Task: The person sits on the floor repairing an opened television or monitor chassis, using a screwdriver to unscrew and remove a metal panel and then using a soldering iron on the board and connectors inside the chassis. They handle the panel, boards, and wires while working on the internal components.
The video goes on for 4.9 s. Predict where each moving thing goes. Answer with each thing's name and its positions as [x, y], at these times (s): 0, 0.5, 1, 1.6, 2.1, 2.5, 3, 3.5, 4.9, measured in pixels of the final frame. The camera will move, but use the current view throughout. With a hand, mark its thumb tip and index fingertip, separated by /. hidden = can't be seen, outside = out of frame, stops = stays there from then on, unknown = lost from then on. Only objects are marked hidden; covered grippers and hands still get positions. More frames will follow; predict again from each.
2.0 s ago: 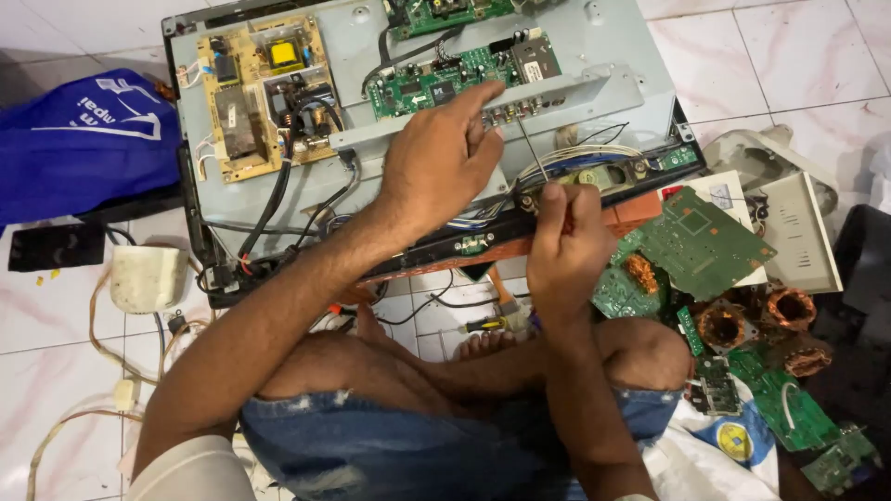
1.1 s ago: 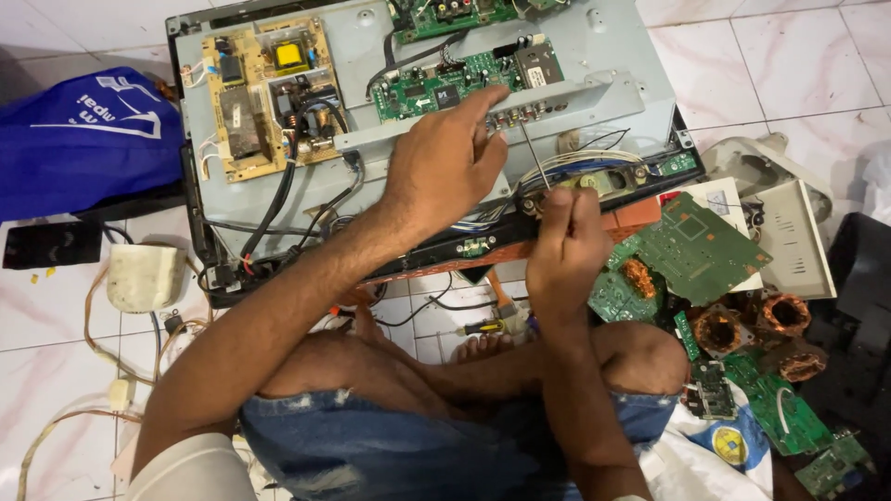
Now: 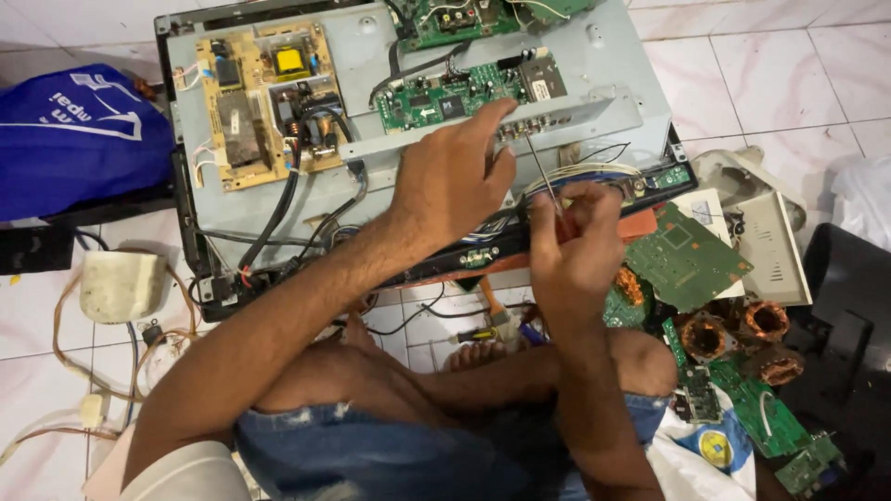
left hand: [500, 155]/[508, 104] [522, 162]/[544, 106] [537, 167]/[545, 165] [486, 123]/[506, 88] [498, 135]/[507, 102] [501, 131]/[504, 108] [498, 135]/[503, 114] [501, 135]/[503, 107] [501, 137]/[491, 126]
right hand: [542, 199]/[563, 196] [570, 183]/[545, 200] [541, 210]/[570, 184] [548, 232]/[558, 237] [550, 220]/[546, 221] [556, 220]/[543, 235] [538, 218]/[548, 242] [559, 205]/[574, 209] [563, 196]/[568, 222]

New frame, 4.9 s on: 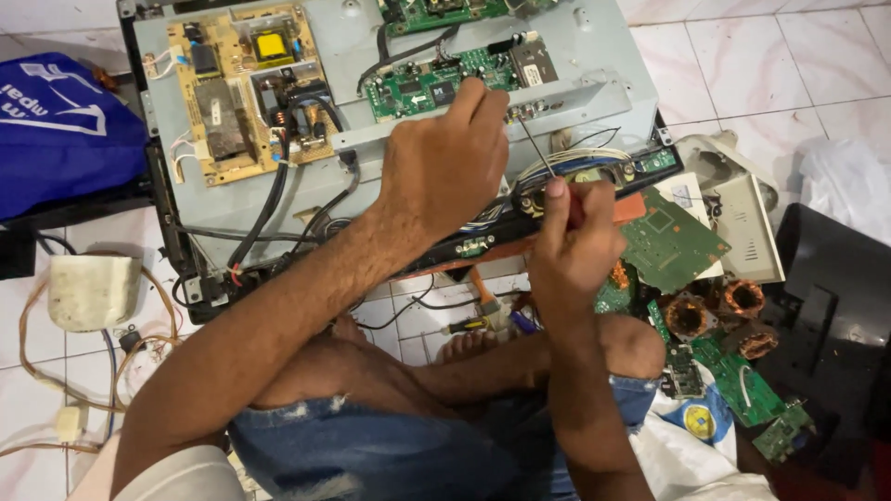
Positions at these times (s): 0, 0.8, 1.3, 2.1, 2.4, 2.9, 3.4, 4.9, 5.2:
left hand: [495, 125]/[486, 114] [494, 124]/[494, 94] [492, 123]/[495, 93] [474, 121]/[494, 87] [477, 118]/[495, 93] [474, 122]/[501, 83] [475, 123]/[502, 96] [469, 125]/[499, 101] [475, 128]/[494, 106]
right hand: [558, 184]/[563, 210] [562, 175]/[568, 218] [564, 172]/[571, 220] [546, 185]/[568, 178] [568, 164]/[576, 189] [562, 174]/[567, 179] [562, 176]/[559, 212] [553, 175]/[549, 208] [539, 180]/[557, 182]

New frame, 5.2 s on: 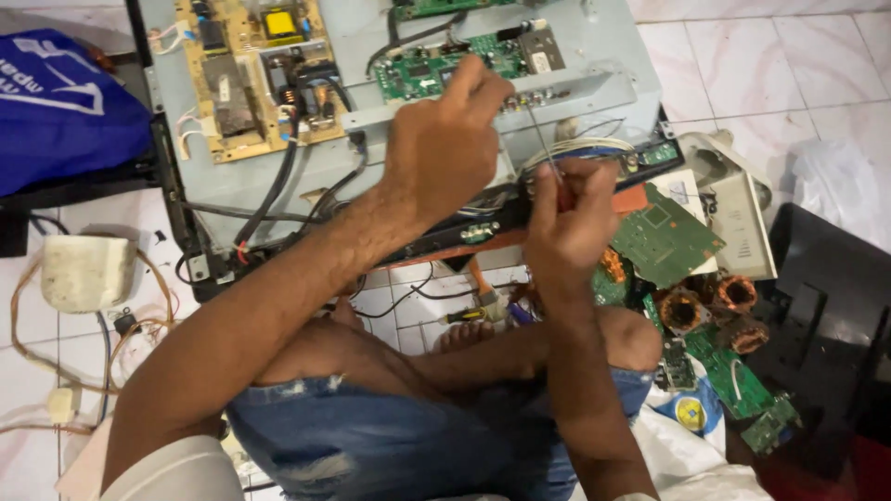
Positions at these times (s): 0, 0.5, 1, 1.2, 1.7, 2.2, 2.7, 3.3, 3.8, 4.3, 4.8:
red-handled screwdriver: [551, 161] [575, 159] [563, 165] [559, 162] [552, 163] [553, 161] [552, 159] [553, 151] [545, 149] [536, 146] [548, 151]
left hand: [481, 117]/[501, 95] [488, 120]/[511, 92] [483, 120]/[513, 78] [483, 128]/[511, 82] [481, 134]/[508, 89] [480, 124]/[507, 87] [475, 126]/[508, 85] stops
right hand: [544, 171]/[561, 174] [563, 164]/[571, 162] [556, 176]/[580, 156] [555, 174]/[564, 161] [564, 170]/[554, 186] [555, 173]/[557, 174] [545, 164]/[555, 162] [564, 148]/[557, 154] [549, 155]/[550, 154] [543, 153]/[541, 140] [554, 149]/[553, 135]

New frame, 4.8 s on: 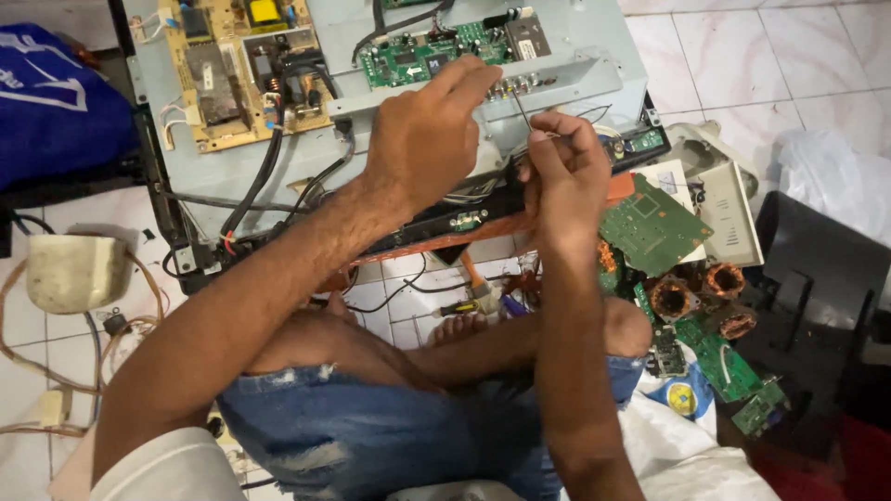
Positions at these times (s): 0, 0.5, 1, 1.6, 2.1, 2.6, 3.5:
red-handled screwdriver: [535, 139] [531, 251] [510, 287] [544, 270] [554, 223] [520, 148] [520, 131]
left hand: [458, 118]/[493, 68] [490, 114]/[516, 79] [466, 122]/[456, 122] [507, 97]/[524, 78] [535, 172]/[555, 140] [523, 143]/[538, 145] [515, 118]/[512, 134]
right hand: [540, 137]/[539, 123] [546, 267]/[541, 252] [512, 301]/[506, 294] [558, 291]/[542, 256] [567, 233]/[551, 208] [555, 223]/[501, 237] [425, 236]/[452, 224]

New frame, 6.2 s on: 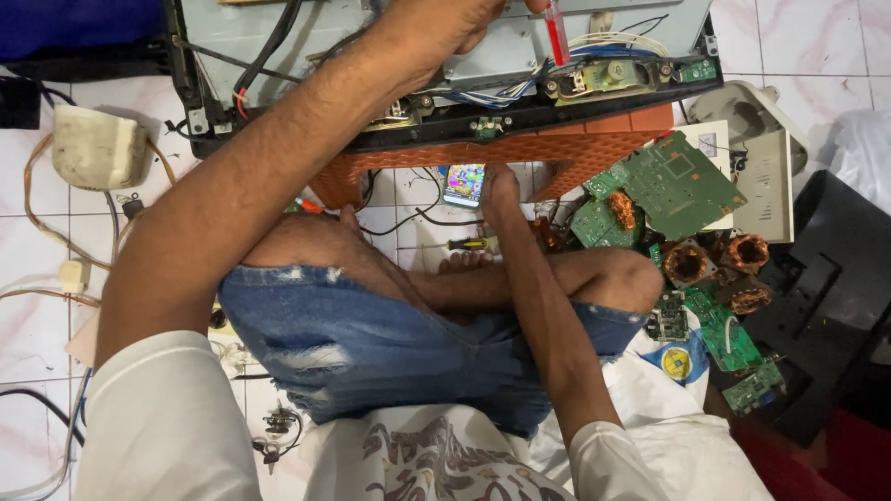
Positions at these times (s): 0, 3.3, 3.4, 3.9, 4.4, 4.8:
left hand: outside/[536, 25] outside/[527, 12] outside/[526, 13] outside/[522, 13] outside/[532, 12] outside
right hand: [489, 161]/[490, 157] [480, 152]/[466, 151] [489, 150]/[473, 148] [488, 155]/[482, 152] stops

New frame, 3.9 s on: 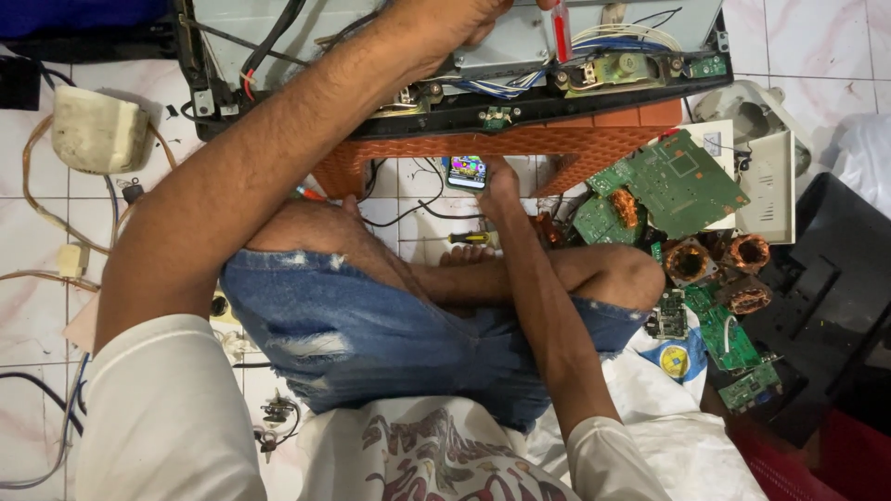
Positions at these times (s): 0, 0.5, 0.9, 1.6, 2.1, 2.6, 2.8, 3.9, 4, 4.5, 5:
red-handled screwdriver: [560, 14] [556, 12] [551, 11] [550, 14] [548, 19] [548, 13] [547, 17] [548, 31] [548, 32] stops
left hand: outside/[534, 17] outside/[544, 16] outside outside/[541, 7] outside outside outside [546, 4]/[547, 23] [546, 4]/[544, 29] [546, 5]/[557, 11] [550, 5]/[563, 18]
right hand: [490, 159]/[484, 156] [495, 164]/[489, 158] [497, 168]/[487, 159] [494, 163]/[485, 159] [490, 166]/[484, 165] [487, 168]/[482, 161] [485, 171]/[481, 163] [481, 169]/[480, 168] [483, 169]/[479, 167] [486, 169]/[481, 165] [467, 174]/[482, 172]

